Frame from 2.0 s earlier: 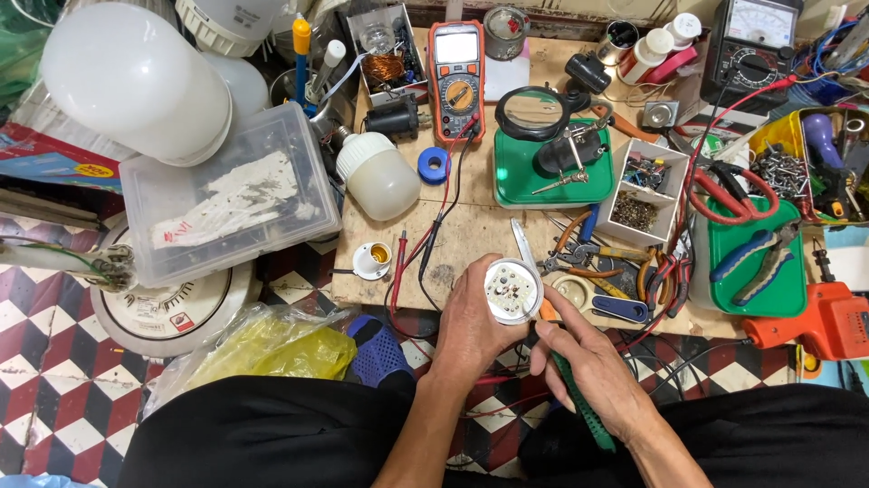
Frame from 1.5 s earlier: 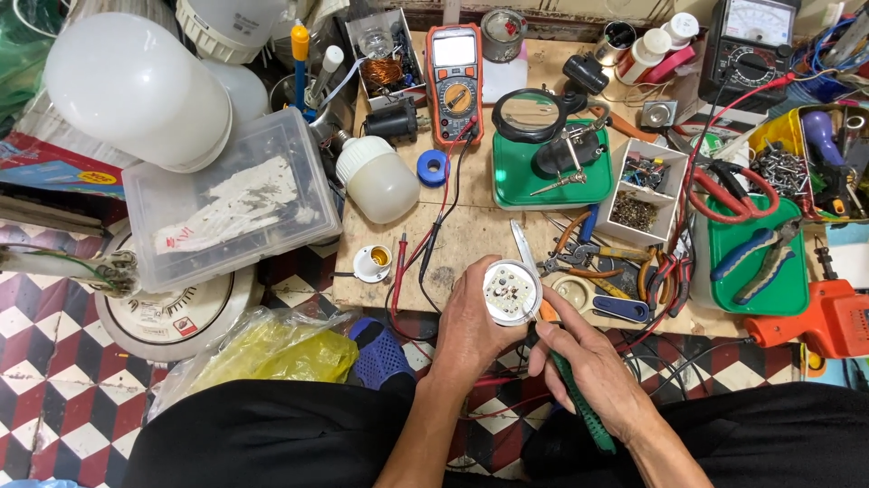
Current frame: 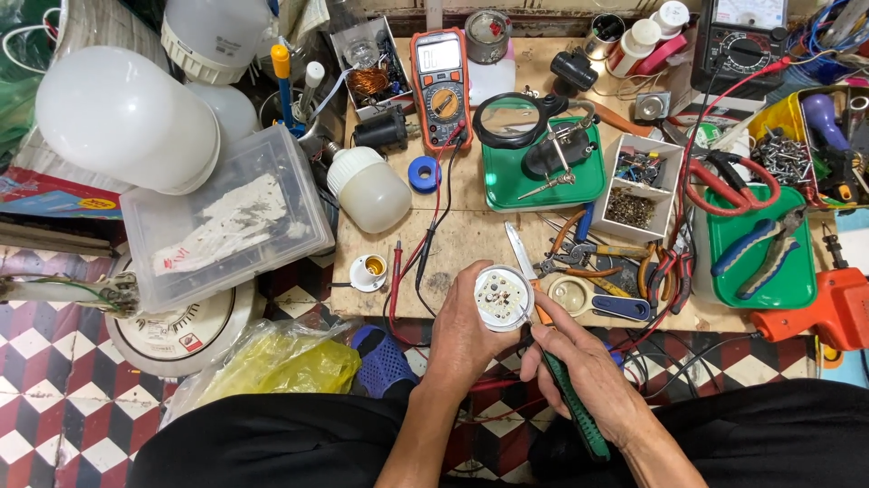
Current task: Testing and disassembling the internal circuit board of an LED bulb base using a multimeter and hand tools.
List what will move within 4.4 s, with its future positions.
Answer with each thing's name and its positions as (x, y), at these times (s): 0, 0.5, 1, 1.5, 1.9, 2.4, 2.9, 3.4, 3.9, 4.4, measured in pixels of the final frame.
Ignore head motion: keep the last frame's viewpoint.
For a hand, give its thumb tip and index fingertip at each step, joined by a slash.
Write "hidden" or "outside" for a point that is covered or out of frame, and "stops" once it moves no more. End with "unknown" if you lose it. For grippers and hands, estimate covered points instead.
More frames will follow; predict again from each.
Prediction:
green utility knife: (573, 403) (565, 403) (562, 402) (562, 403) (564, 412) (558, 413) stops
right hand: (543, 326)/(532, 288) (539, 324)/(525, 287) (537, 326)/(523, 290) (534, 326)/(521, 291) (529, 328)/(522, 285) (520, 328)/(522, 282) stops

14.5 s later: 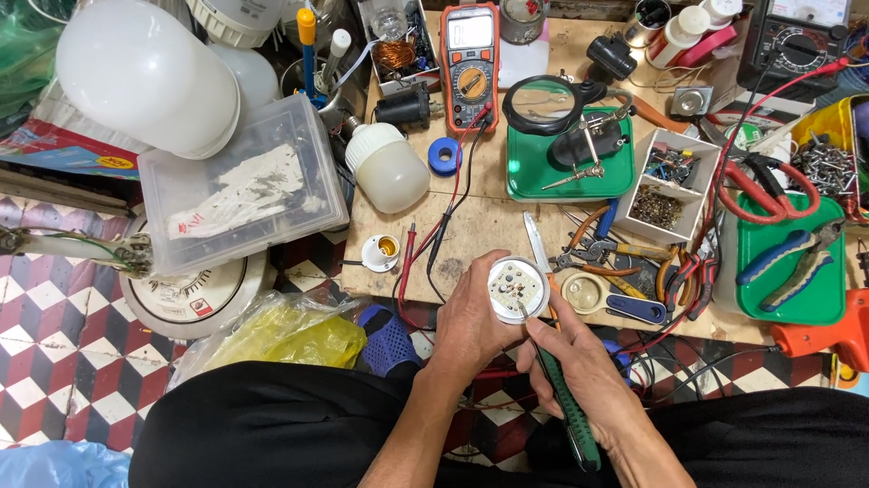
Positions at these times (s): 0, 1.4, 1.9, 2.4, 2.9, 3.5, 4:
green utility knife: (568, 407) outside outside (791, 226) (791, 226) (791, 226) hidden
right hand: (535, 319)/(540, 278) (810, 221)/(857, 196) (805, 219)/(868, 192) outside (844, 338)/(823, 356) outside (842, 220)/outside

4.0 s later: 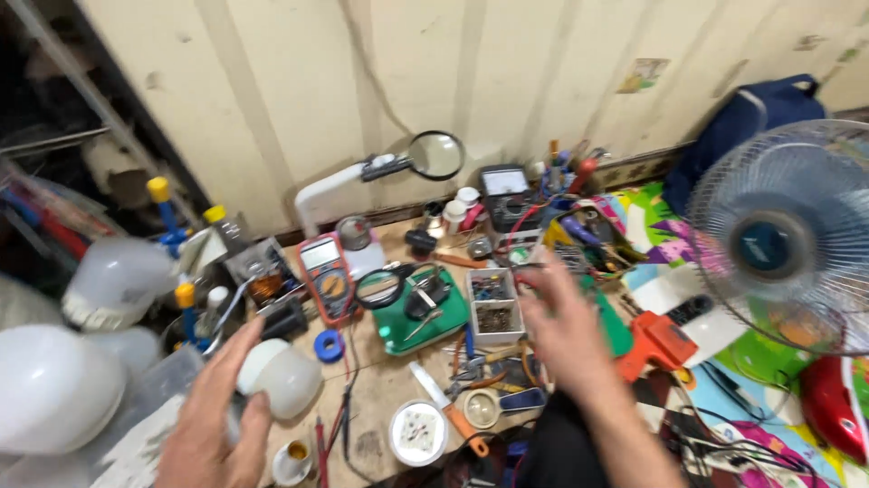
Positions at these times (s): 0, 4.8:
left hand: (261, 411)/(259, 333) (339, 417)/(338, 411)

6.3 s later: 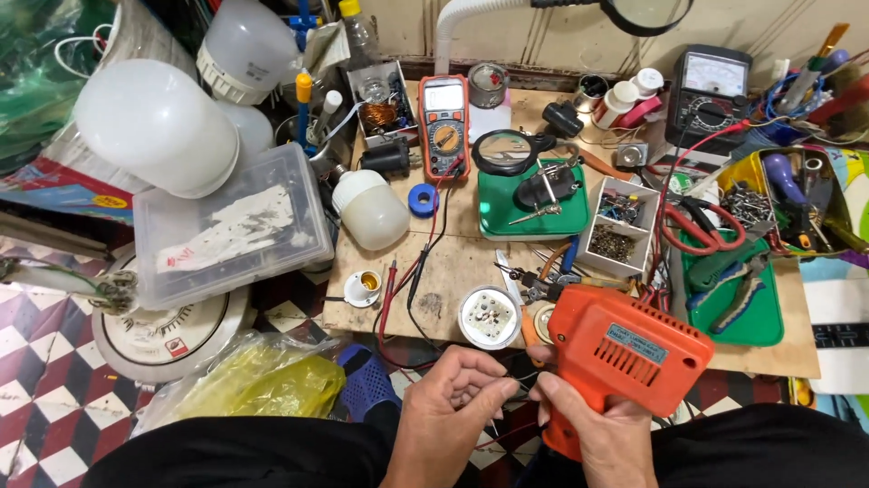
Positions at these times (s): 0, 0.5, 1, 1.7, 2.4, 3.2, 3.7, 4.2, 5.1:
orange soldering gun: (625, 352) (614, 360) (606, 355) (599, 357) (619, 421) (598, 418) stops
short piece of thin solder wire: (517, 385) (516, 384) (512, 389) (507, 392) (489, 334) stops
left hand: (510, 391)/(500, 381) (511, 398)/(508, 377) (504, 408)/(506, 397) (496, 398)/(500, 393) (488, 350)/(482, 344) stops
right hand: (551, 383)/(567, 342) (537, 391)/(552, 361) (530, 389)/(539, 355) (527, 386)/(534, 351) (559, 435)/(600, 390) (547, 436)/(580, 388) (544, 436)/(570, 399) (545, 437)/(569, 401) (547, 436)/(566, 408)

